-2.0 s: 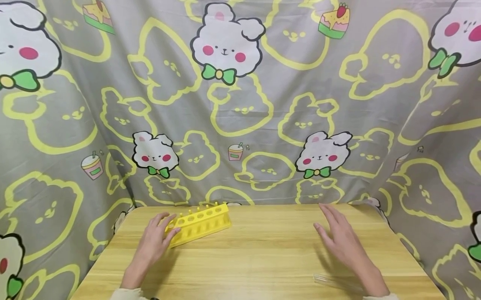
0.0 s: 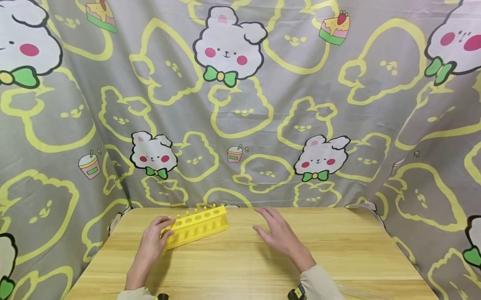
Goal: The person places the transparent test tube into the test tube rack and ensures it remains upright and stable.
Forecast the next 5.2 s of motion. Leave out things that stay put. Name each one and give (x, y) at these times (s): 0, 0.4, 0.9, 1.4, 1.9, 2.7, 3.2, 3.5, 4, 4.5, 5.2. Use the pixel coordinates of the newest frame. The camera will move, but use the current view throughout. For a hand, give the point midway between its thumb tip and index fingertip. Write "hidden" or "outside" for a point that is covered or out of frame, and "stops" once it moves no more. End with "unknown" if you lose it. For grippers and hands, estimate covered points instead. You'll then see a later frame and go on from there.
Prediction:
yellow test tube rack: (194, 226) (194, 226) (194, 226) (194, 226) (195, 225) (194, 226) (195, 227) (195, 227) (198, 230) (203, 232) (212, 235)
left hand: (173, 227) (173, 227) (173, 227) (173, 227) (173, 227) (173, 227) (175, 228) (175, 228) (178, 230) (183, 232) (191, 235)
right hand: (254, 219) (246, 218) (232, 216) (221, 215) (214, 214) (209, 214) (211, 215) (212, 215) (215, 218) (220, 221) (230, 226)

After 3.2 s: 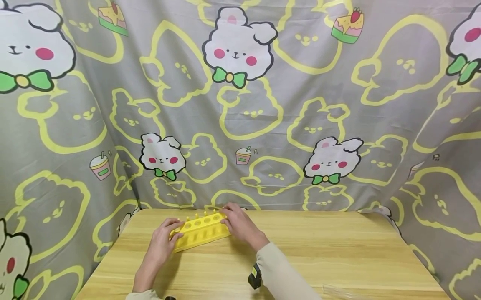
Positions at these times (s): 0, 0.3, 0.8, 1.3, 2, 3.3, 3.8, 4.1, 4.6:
yellow test tube rack: (203, 229) (203, 230) (206, 233) (211, 235) (220, 238) (233, 243) (240, 247) (243, 248) (249, 251)
left hand: (183, 230) (183, 230) (186, 233) (191, 234) (199, 237) (213, 241) (220, 244) (222, 245) (229, 248)
right hand: (219, 217) (220, 218) (223, 221) (228, 224) (238, 229) (253, 236) (261, 241) (265, 243) (272, 246)

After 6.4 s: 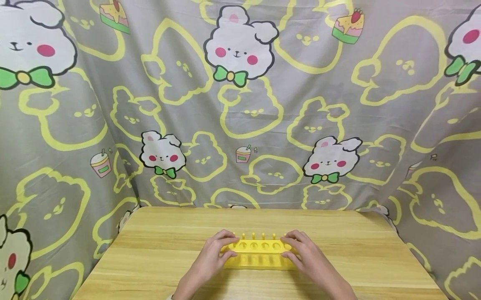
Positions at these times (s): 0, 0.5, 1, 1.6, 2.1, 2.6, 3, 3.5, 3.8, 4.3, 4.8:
transparent test tube: (345, 291) (345, 291) (345, 291) (345, 291) (345, 291) (345, 291) (345, 291) (346, 293) (346, 292) (346, 282) (343, 265)
right hand: (283, 250) (296, 249) (308, 255) (319, 269) (327, 279) (336, 289) (342, 297) outside outside (348, 286) (343, 270)

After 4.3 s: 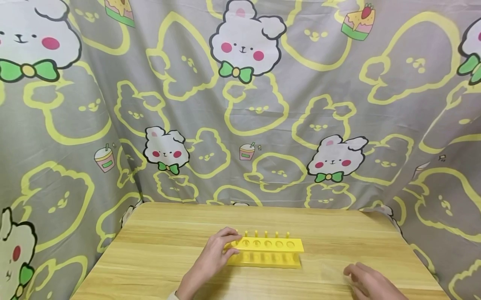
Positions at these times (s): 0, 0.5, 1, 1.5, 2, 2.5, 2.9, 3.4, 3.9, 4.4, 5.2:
transparent test tube: (349, 282) (347, 264) (346, 251) (342, 242) (334, 233) (329, 227) (325, 223) (319, 221) (314, 221) (308, 220) (301, 221)
right hand: (351, 286) (346, 270) (346, 254) (340, 242) (333, 232) (327, 224) (324, 222) (319, 221) (315, 220) (309, 221) (301, 222)

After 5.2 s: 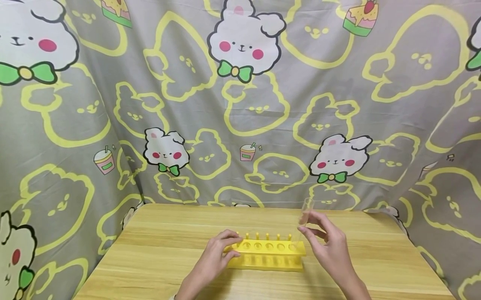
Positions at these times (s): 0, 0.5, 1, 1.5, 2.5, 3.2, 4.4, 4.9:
transparent test tube: (302, 223) (300, 224) (298, 224) (292, 224) (285, 224) (279, 223) (273, 225) (273, 227)
right hand: (303, 224) (301, 225) (299, 226) (293, 226) (285, 225) (279, 224) (273, 227) (272, 227)

